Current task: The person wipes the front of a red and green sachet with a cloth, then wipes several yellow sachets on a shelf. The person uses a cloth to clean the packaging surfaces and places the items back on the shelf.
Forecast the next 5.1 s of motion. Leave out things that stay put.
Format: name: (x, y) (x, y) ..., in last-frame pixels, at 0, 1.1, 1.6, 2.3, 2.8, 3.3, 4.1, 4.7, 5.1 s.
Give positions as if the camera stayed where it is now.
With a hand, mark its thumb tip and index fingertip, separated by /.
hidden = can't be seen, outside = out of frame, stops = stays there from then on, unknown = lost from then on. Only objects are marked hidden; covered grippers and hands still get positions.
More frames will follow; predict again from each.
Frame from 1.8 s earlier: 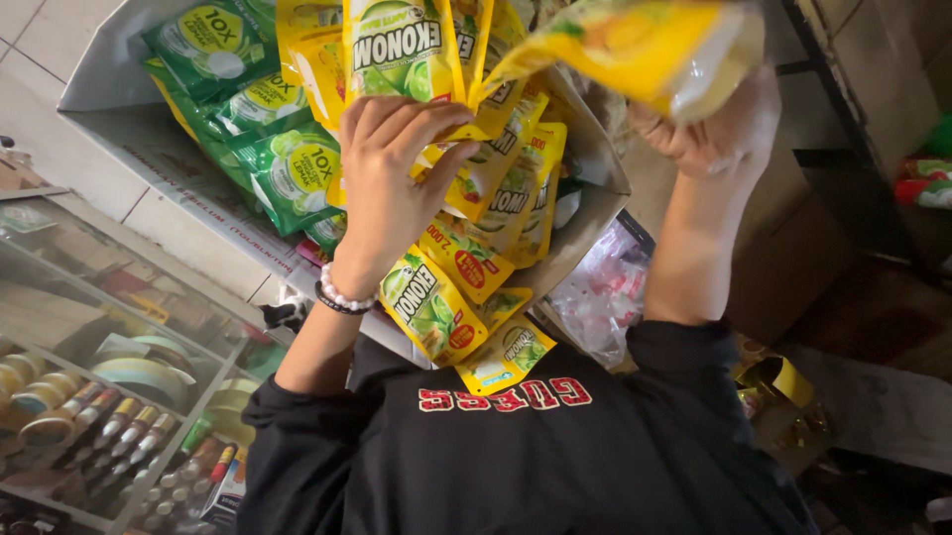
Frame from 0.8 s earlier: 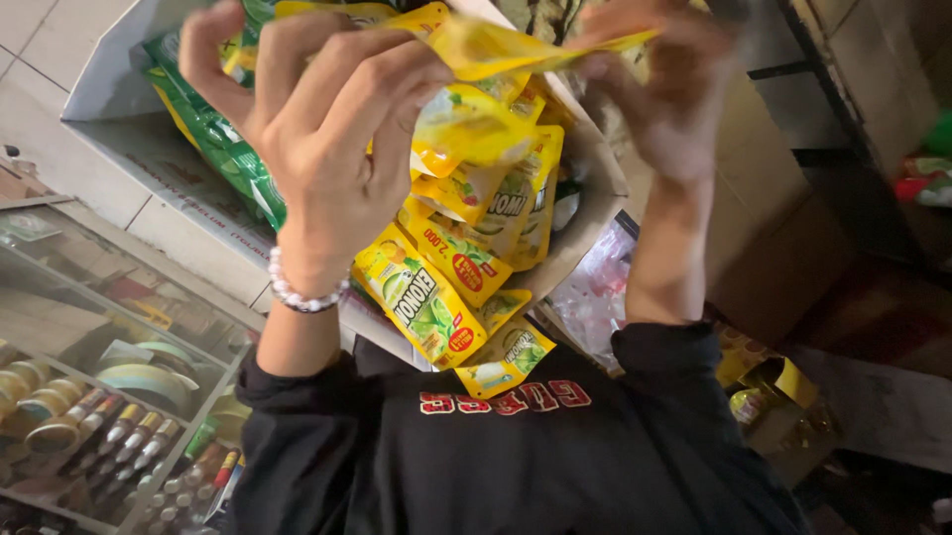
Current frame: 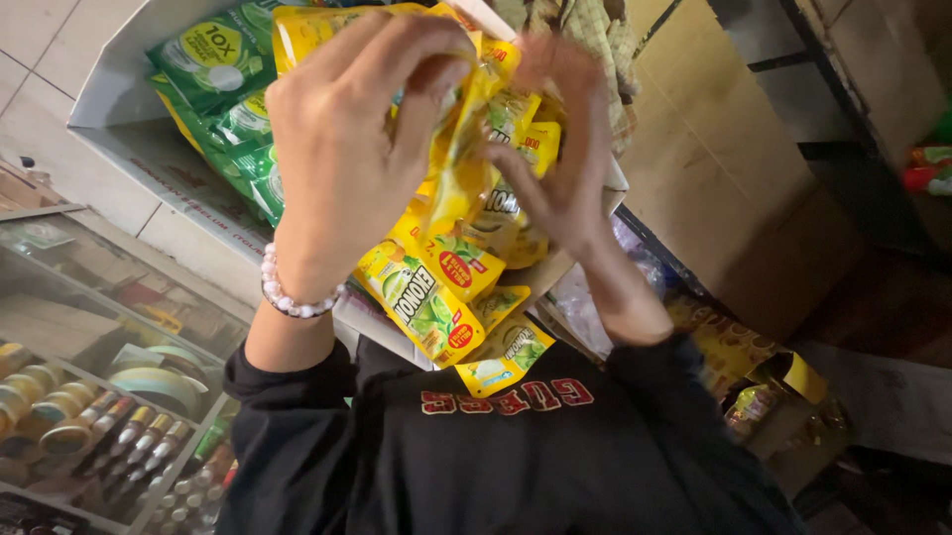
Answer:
bunch of yellow Ekonomi sachets: (473, 141) (493, 180) (496, 227) (464, 148) (508, 115) (509, 132) (562, 149) (650, 163) (711, 156)
grey-brown cloth: (592, 37) (592, 37) (592, 37) (592, 37) (592, 37) (592, 37) (592, 37) (592, 37) (776, 70)
left hand: (444, 64)/(447, 56) (482, 160)/(497, 154) (477, 129)/(498, 129) (413, 7)/outside (456, 182)/(425, 107) (485, 228)/(471, 148) (538, 241)/(549, 185) (618, 249)/(627, 197) (687, 225)/(693, 192)
right hand: (459, 138)/(530, 29) (567, 186)/(523, 125) (549, 146)/(504, 102) (552, 167)/(494, 137) (552, 178)/(518, 132) (538, 202)/(557, 156) (703, 197)/(613, 139) (598, 138)/(604, 131) (706, 169)/(684, 149)

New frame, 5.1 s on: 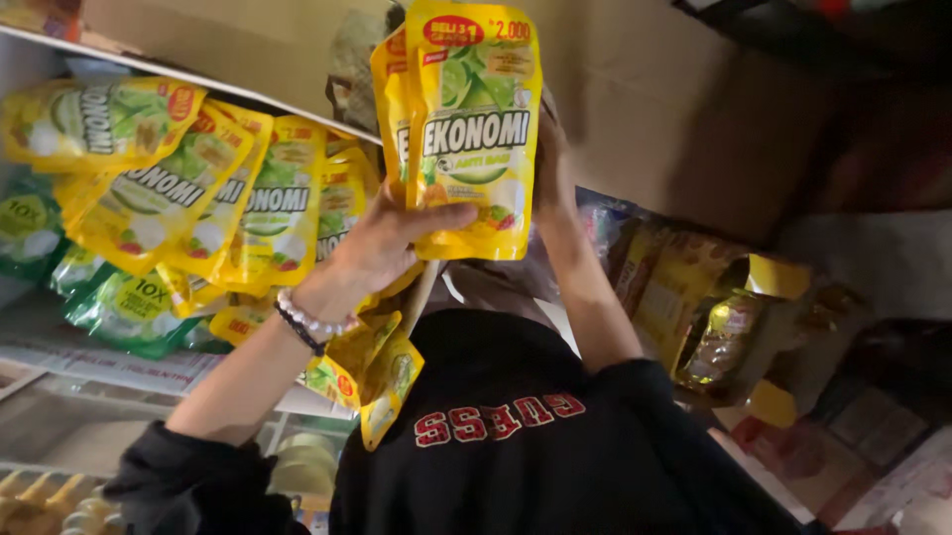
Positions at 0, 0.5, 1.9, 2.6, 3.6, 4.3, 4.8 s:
bunch of yellow Ekonomi sachets: (467, 131) (598, 76) (529, 67) (483, 66) (522, 86) (513, 102) (560, 113)
grey-brown cloth: (354, 74) (741, 73) (742, 46) (658, 22) (709, 53) (634, 34) (628, 21)
left hand: (466, 218)/(476, 170) (597, 129)/(608, 109) (531, 77)/(499, 36) (531, 116)/(505, 66) (543, 158)/(508, 71) (536, 173)/(504, 87) (525, 169)/(501, 109)
right hand: (536, 110)/(512, 95) (618, 147)/(650, 113) (600, 103)/(611, 93) (531, 88)/(543, 80) (614, 85)/(612, 92) (513, 103)/(518, 95) (493, 84)/(490, 80)

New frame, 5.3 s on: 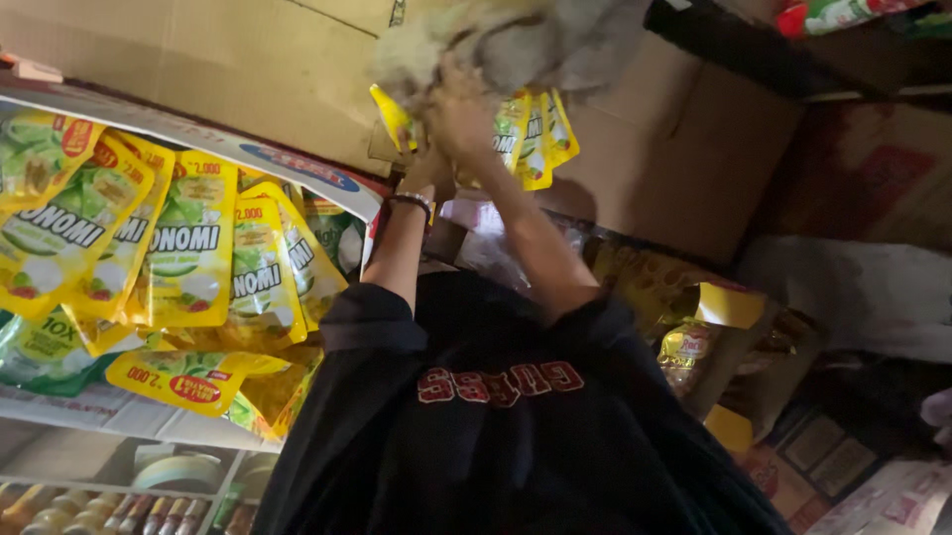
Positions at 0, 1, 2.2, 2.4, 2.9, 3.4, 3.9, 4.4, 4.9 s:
bunch of yellow Ekonomi sachets: (513, 134) (466, 113) (517, 122) (520, 123) (458, 114) (454, 110) (453, 102) (453, 101) (482, 105)
grey-brown cloth: (513, 42) (569, 100) (489, 55) (507, 64) (555, 66) (544, 61) (531, 91) (544, 83) (612, 77)
left hand: (474, 163)/(451, 115) (440, 149)/(464, 101) (466, 165)/(422, 112) (456, 169)/(408, 115) (474, 188)/(450, 123) (476, 177)/(420, 112) (466, 174)/(405, 101) (481, 169)/(454, 118) (476, 171)/(456, 122)
right hand: (425, 110)/(430, 98) (547, 169)/(548, 150) (432, 131)/(439, 119) (462, 165)/(460, 151) (569, 132)/(560, 119) (537, 131)/(539, 85) (538, 174)/(541, 158) (518, 164)/(529, 133) (612, 136)/(634, 117)

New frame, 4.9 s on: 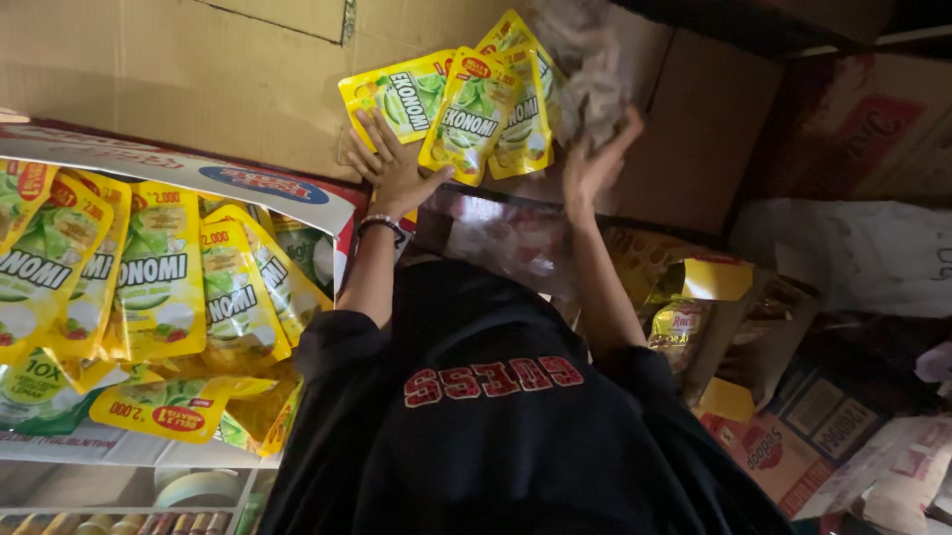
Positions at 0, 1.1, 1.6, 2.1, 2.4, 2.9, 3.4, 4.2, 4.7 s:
bunch of yellow Ekonomi sachets: (454, 107) (454, 118) (459, 108) (454, 114) (453, 115) (451, 104) (421, 96) (437, 94) (457, 99)
grey-brown cloth: (583, 67) (513, 19) (572, 35) (566, 65) (565, 77) (571, 83) (550, 75) (576, 92) (599, 94)
left hand: (454, 175)/(430, 127) (460, 167)/(400, 108) (454, 170)/(427, 128) (482, 185)/(473, 123) (501, 200)/(520, 185) (479, 177)/(482, 149) (477, 215)/(497, 171) (472, 197)/(495, 175) (477, 205)/(492, 133)
right hand: (589, 128)/(610, 106) (508, 81)/(495, 42) (564, 96)/(573, 67) (540, 156)/(559, 133) (539, 158)/(561, 133) (566, 149)/(576, 129) (503, 146)/(503, 115) (534, 189)/(542, 153) (618, 144)/(608, 150)

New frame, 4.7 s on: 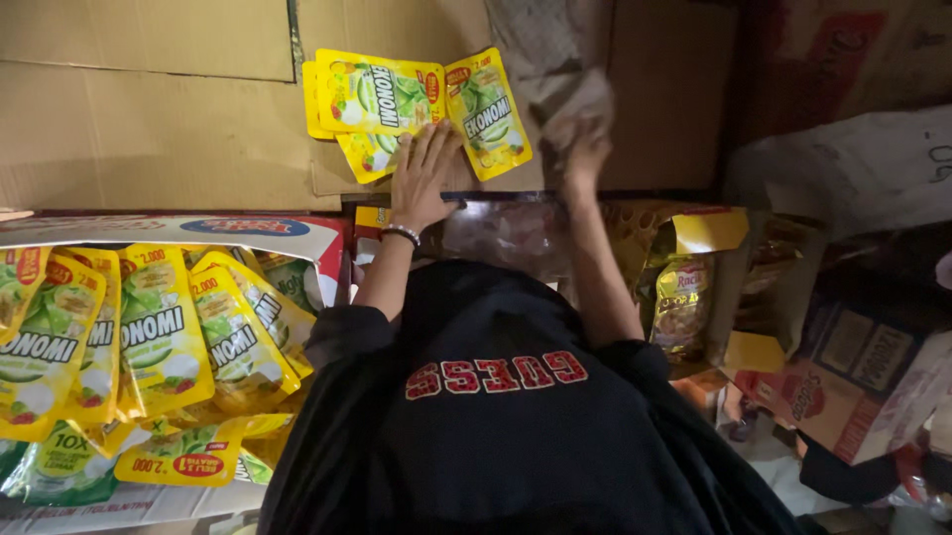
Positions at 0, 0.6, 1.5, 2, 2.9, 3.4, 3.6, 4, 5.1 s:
bunch of yellow Ekonomi sachets: (414, 107) (390, 104) (397, 105) (391, 107) (395, 104) (385, 104) (402, 102) (416, 105) (389, 104)
grey-brown cloth: (553, 71) (514, 37) (527, 40) (534, 81) (530, 43) (522, 65) (536, 64) (556, 41) (519, 55)
left hand: (457, 205)/(455, 132) (426, 172)/(444, 150) (435, 182)/(458, 136) (458, 207)/(461, 138) (434, 178)/(458, 137) (456, 207)/(457, 150) (459, 209)/(466, 142) (443, 198)/(466, 141) (455, 207)/(463, 143)
right hand: (583, 115)/(575, 124) (478, 92)/(493, 60) (499, 105)/(503, 68) (516, 179)/(500, 150) (481, 102)/(480, 68) (490, 167)/(490, 140) (512, 167)/(518, 131) (561, 105)/(560, 107) (496, 160)/(497, 124)

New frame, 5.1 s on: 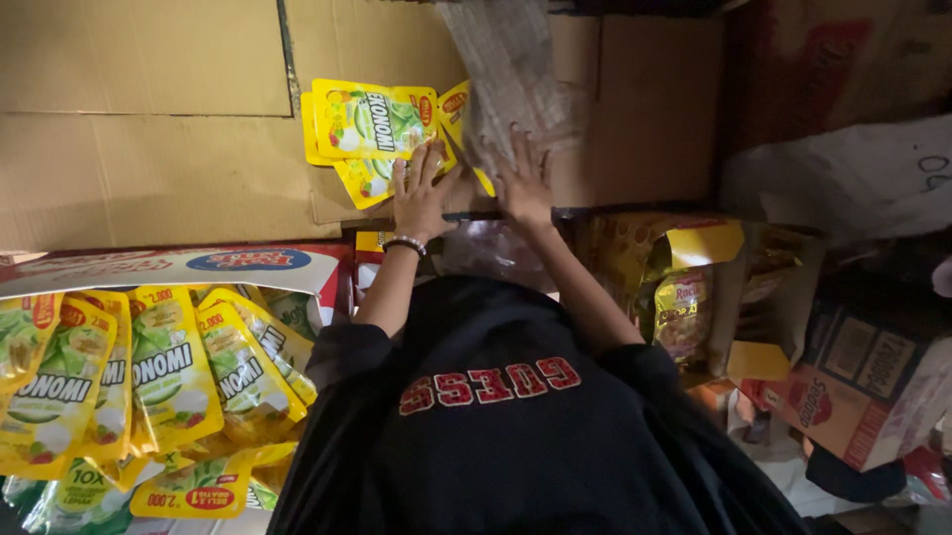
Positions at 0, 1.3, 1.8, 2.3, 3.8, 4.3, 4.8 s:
bunch of yellow Ekonomi sachets: (387, 131) (412, 134) (406, 132) (390, 139) (424, 124) (417, 131) (392, 136)
grey-brown cloth: (509, 77) (597, 113) (523, 169) (496, 134) (480, 188) (506, 170) (494, 130)
left hand: (456, 226)/(460, 163) (365, 110)/(330, 95) (352, 121)/(331, 116) (371, 150)/(335, 133) (370, 149)/(361, 140) (383, 151)/(328, 140) (389, 151)/(327, 136)
right hand: (493, 178)/(492, 143) (653, 132)/(660, 107) (563, 134)/(570, 110) (433, 140)/(434, 113) (409, 230)/(395, 207) (464, 198)/(460, 170) (424, 138)/(432, 102)

